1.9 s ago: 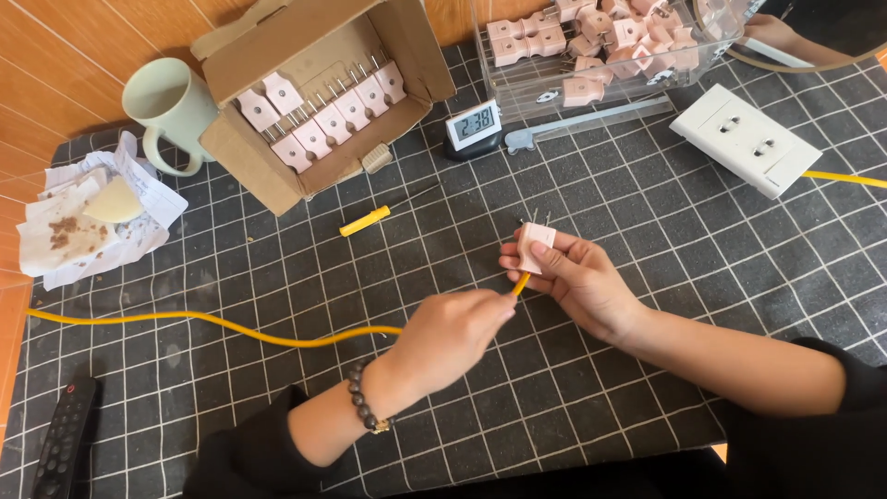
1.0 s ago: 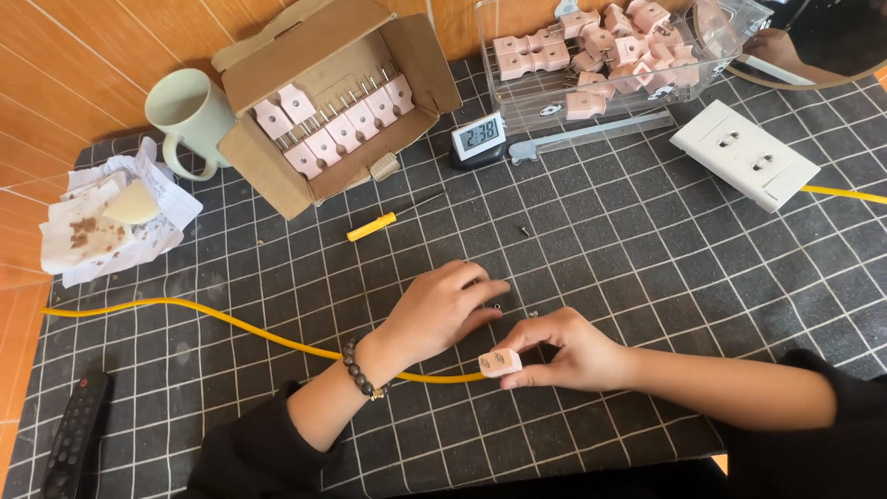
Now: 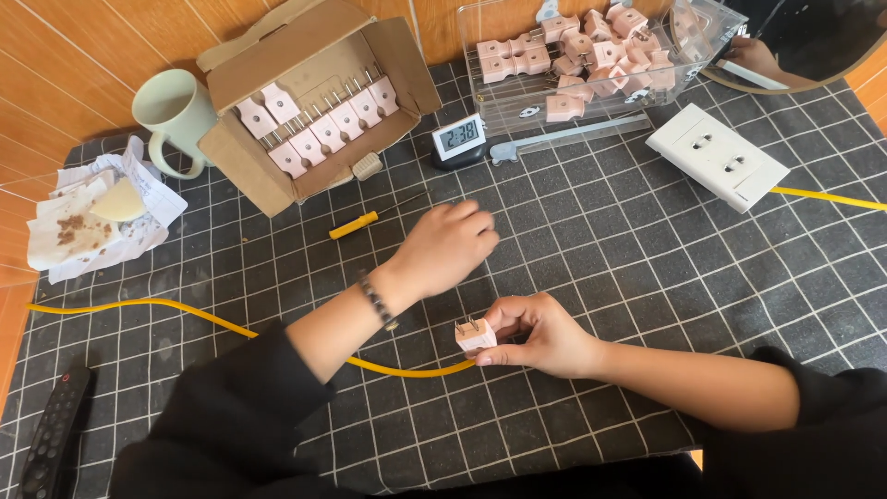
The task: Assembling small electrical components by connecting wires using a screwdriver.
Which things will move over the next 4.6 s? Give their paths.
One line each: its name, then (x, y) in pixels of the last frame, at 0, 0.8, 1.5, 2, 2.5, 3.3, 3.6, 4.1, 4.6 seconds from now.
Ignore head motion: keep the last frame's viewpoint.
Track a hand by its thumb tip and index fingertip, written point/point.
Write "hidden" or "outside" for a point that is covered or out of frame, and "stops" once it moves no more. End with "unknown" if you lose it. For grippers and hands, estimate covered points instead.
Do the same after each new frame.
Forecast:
pink plug: (475, 335) (476, 226) (459, 253) (444, 237) (450, 247) (464, 258) (456, 253) (473, 244) (486, 226)
yellow cable: (247, 333) (244, 289) (245, 280) (244, 289) (245, 293) (245, 295) (241, 294) (246, 296) (248, 290)
yellow-handled screwdriver: (374, 216) (374, 216) (374, 216) (374, 216) (374, 216) (374, 216) (374, 216) (374, 216) (363, 189)
small dark screw: (484, 239) (457, 256) hidden hidden hidden hidden hidden hidden hidden
left hand: (488, 248)/(483, 244) (457, 269)/(454, 253) (470, 271)/(459, 233) (446, 246)/(446, 228) (453, 254)/(452, 231) (463, 264)/(463, 236) (456, 262)/(457, 233) (419, 235)/(421, 220) (351, 202)/(363, 188)
right hand: (473, 367)/(475, 342) (461, 247)/(467, 223) (455, 279)/(459, 250) (474, 243)/(470, 221) (484, 243)/(485, 228) (468, 246)/(463, 257) (471, 239)/(460, 258) (467, 267)/(470, 250) (483, 236)/(486, 231)

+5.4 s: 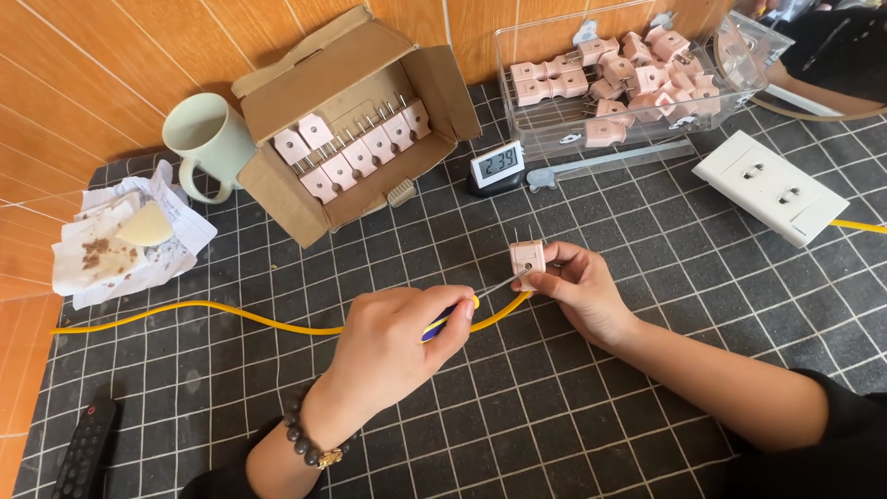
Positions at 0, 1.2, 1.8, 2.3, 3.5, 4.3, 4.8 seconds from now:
pink plug: (528, 262) (523, 263) (522, 263) (520, 263) (523, 258) (537, 249) (546, 245)
yellow cable: (298, 328) (293, 326) (293, 327) (297, 327) (293, 327) (298, 316) (300, 308)
yellow-handled screwdriver: (471, 304) (470, 309) (469, 309) (487, 320) (470, 300) (472, 299) (480, 295)
left hand: (468, 306)/(467, 299) (489, 321)/(470, 280) (484, 318)/(466, 275) (480, 324)/(493, 331) (453, 336)/(485, 277) (468, 310)/(459, 299) (449, 314)/(479, 284)
right hand: (529, 279)/(529, 270) (521, 279)/(527, 273) (523, 279)/(527, 275) (521, 282)/(528, 274) (522, 275)/(526, 270) (535, 266)/(530, 254) (539, 268)/(552, 253)

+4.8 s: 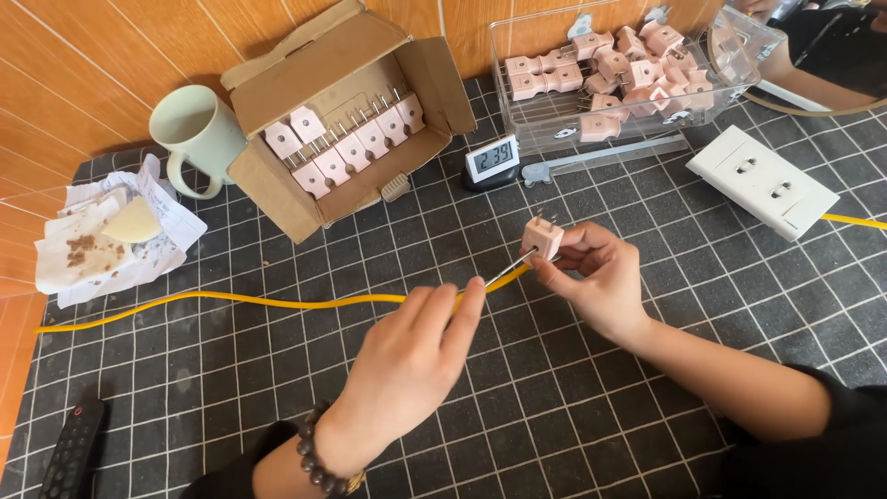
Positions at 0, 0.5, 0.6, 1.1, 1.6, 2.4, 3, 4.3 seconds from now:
pink plug: (542, 241) (542, 238) (537, 243) (542, 253) (537, 249) (556, 284) (522, 338) (517, 321)
yellow cable: (294, 305) (294, 307) (296, 311) (297, 294) (298, 321) (309, 338) (277, 351) (279, 304)
yellow-handled screwdriver: (478, 290) (468, 282) (467, 277) (476, 295) (482, 282) (421, 269) stops
left hand: (445, 310)/(476, 279) (460, 288)/(470, 284) (458, 292)/(466, 273) (463, 304)/(496, 302) (463, 300)/(484, 274) (539, 375)/(559, 347) (517, 352)/(515, 316) (517, 352)/(526, 297)
right hand: (535, 264)/(548, 249) (533, 260)/(547, 241) (528, 263)/(537, 246) (540, 269)/(549, 255) (534, 274)/(543, 256) (553, 312)/(535, 267) (521, 327)/(535, 281) (537, 355)/(529, 364)

